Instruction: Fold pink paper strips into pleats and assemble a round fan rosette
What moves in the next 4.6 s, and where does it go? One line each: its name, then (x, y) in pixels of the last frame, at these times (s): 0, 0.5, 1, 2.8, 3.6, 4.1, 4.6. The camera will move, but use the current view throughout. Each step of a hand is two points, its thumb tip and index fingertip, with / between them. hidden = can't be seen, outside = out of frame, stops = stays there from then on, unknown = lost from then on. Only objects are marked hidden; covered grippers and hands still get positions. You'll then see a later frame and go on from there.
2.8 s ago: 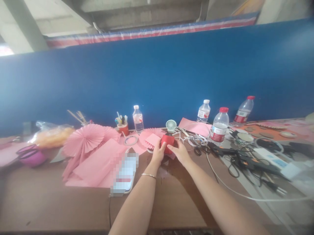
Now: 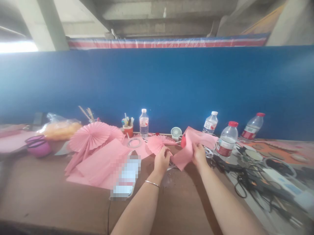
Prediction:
pink paper strip: (187, 150) (192, 159) (190, 160) hidden (181, 165) (170, 157) (178, 151)
smartphone: (126, 178) (126, 178) (130, 177) (102, 162) (96, 167) stops
left hand: (168, 153)/(171, 150) (165, 150)/(165, 141) (136, 169)/(124, 161) (109, 162)/(102, 149) (139, 150)/(136, 147) (168, 155)/(168, 154) (168, 157)/(167, 153)
right hand: (194, 142)/(193, 142) (187, 146)/(184, 149) (186, 148)/(185, 150) unknown

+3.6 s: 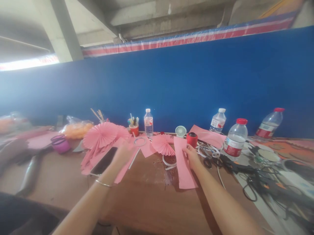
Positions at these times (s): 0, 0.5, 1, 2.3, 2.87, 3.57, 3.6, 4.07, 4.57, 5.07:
pink paper strip: (184, 164) (173, 156) (181, 149) (169, 157) (171, 158) (166, 153) (167, 154) (167, 152) stops
left hand: (142, 148)/(140, 145) (170, 154)/(171, 152) (171, 156)/(170, 151) (165, 146)/(167, 150) (173, 152)/(172, 145) unknown
right hand: (183, 149)/(184, 147) (181, 147)/(181, 146) (186, 145)/(186, 145) (176, 150)/(177, 151) (172, 151)/(173, 148) (171, 151)/(167, 147) (170, 152)/(166, 148) (173, 148)/(179, 139) (173, 137)/(173, 138) (170, 132)/(171, 133)

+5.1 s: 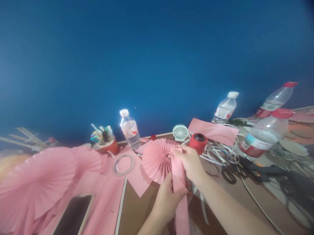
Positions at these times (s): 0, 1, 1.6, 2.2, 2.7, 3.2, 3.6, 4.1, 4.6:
pink paper strip: (180, 187) (178, 181) (185, 165) (180, 161) (173, 157) (176, 155) (179, 151) (180, 153) (176, 181)
left hand: (189, 191)/(185, 177) (184, 183)/(184, 178) (181, 181)/(186, 189) (176, 178)/(177, 183) (171, 172)/(167, 166) (167, 173)/(165, 163) (168, 172)/(162, 163) (165, 173)/(164, 166) (170, 175)/(166, 166)
right hand: (173, 150)/(173, 147) (174, 148)/(175, 145) (191, 135)/(193, 134) (190, 137)/(190, 134) (172, 152)/(171, 149) (176, 149)/(175, 146) (179, 145)/(178, 144) (184, 142)/(184, 141) (170, 157)/(169, 156)

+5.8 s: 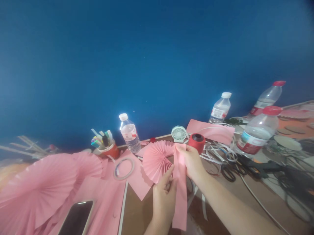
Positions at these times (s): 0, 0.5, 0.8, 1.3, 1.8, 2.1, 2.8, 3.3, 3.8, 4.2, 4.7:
pink paper strip: (180, 185) (180, 185) (177, 183) (181, 186) (180, 177) (184, 172) (189, 172) (171, 162) (185, 171) (187, 171) (182, 180)
left hand: (177, 179)/(172, 167) (177, 179)/(172, 166) (173, 176)/(167, 164) (179, 181)/(173, 167) (179, 180)/(171, 165) (185, 185)/(177, 168) (187, 187)/(177, 166) (175, 175)/(162, 161) (186, 185)/(177, 165) (188, 186)/(177, 165) (189, 189)/(185, 174)
right hand: (177, 146)/(175, 147) (177, 146)/(177, 150) (174, 150)/(173, 151) (186, 139)/(187, 139) (176, 147)/(177, 148) (182, 142)/(181, 143) (189, 137)/(190, 139) (175, 167)/(176, 166) (191, 139)/(192, 139) (186, 142)/(186, 142) (180, 147)/(179, 144)

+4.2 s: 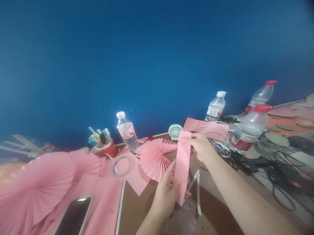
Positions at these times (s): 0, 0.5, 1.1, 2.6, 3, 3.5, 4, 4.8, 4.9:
pink paper strip: (183, 166) (178, 175) (165, 181) (170, 183) (173, 184) (187, 199) (190, 199) (190, 209) (190, 209)
left hand: (183, 180)/(173, 161) (184, 183)/(180, 170) (173, 172)/(175, 173) (177, 176)/(180, 176) (179, 176)/(180, 178) (157, 170)/(167, 166) (160, 186)/(160, 184) (169, 206)/(169, 205) (169, 206)/(169, 206)
right hand: (182, 139)/(181, 139) (176, 144)/(175, 142) (165, 167)/(168, 168) (170, 152)/(173, 153) (180, 136)/(178, 141) (168, 167)/(174, 168) (184, 196)/(187, 195) (197, 207)/(196, 201) (197, 208)/(196, 203)

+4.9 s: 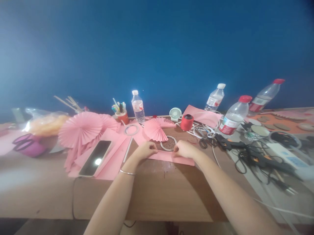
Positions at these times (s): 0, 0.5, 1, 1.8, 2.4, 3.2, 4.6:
pink paper strip: (169, 157) (170, 159) (170, 159) (168, 165) (168, 165) (166, 150) (166, 153)
left hand: (156, 152)/(157, 153) (157, 159)/(163, 157) (154, 163)/(165, 157) (155, 169)/(166, 165) (165, 191)/(172, 169) (166, 149)/(163, 152) (170, 150)/(170, 154)
right hand: (174, 157)/(175, 156) (174, 158)/(172, 154) (182, 158)/(180, 157) (188, 170)/(184, 169) (192, 176)/(187, 174) (180, 142)/(179, 143) (168, 143)/(168, 144)

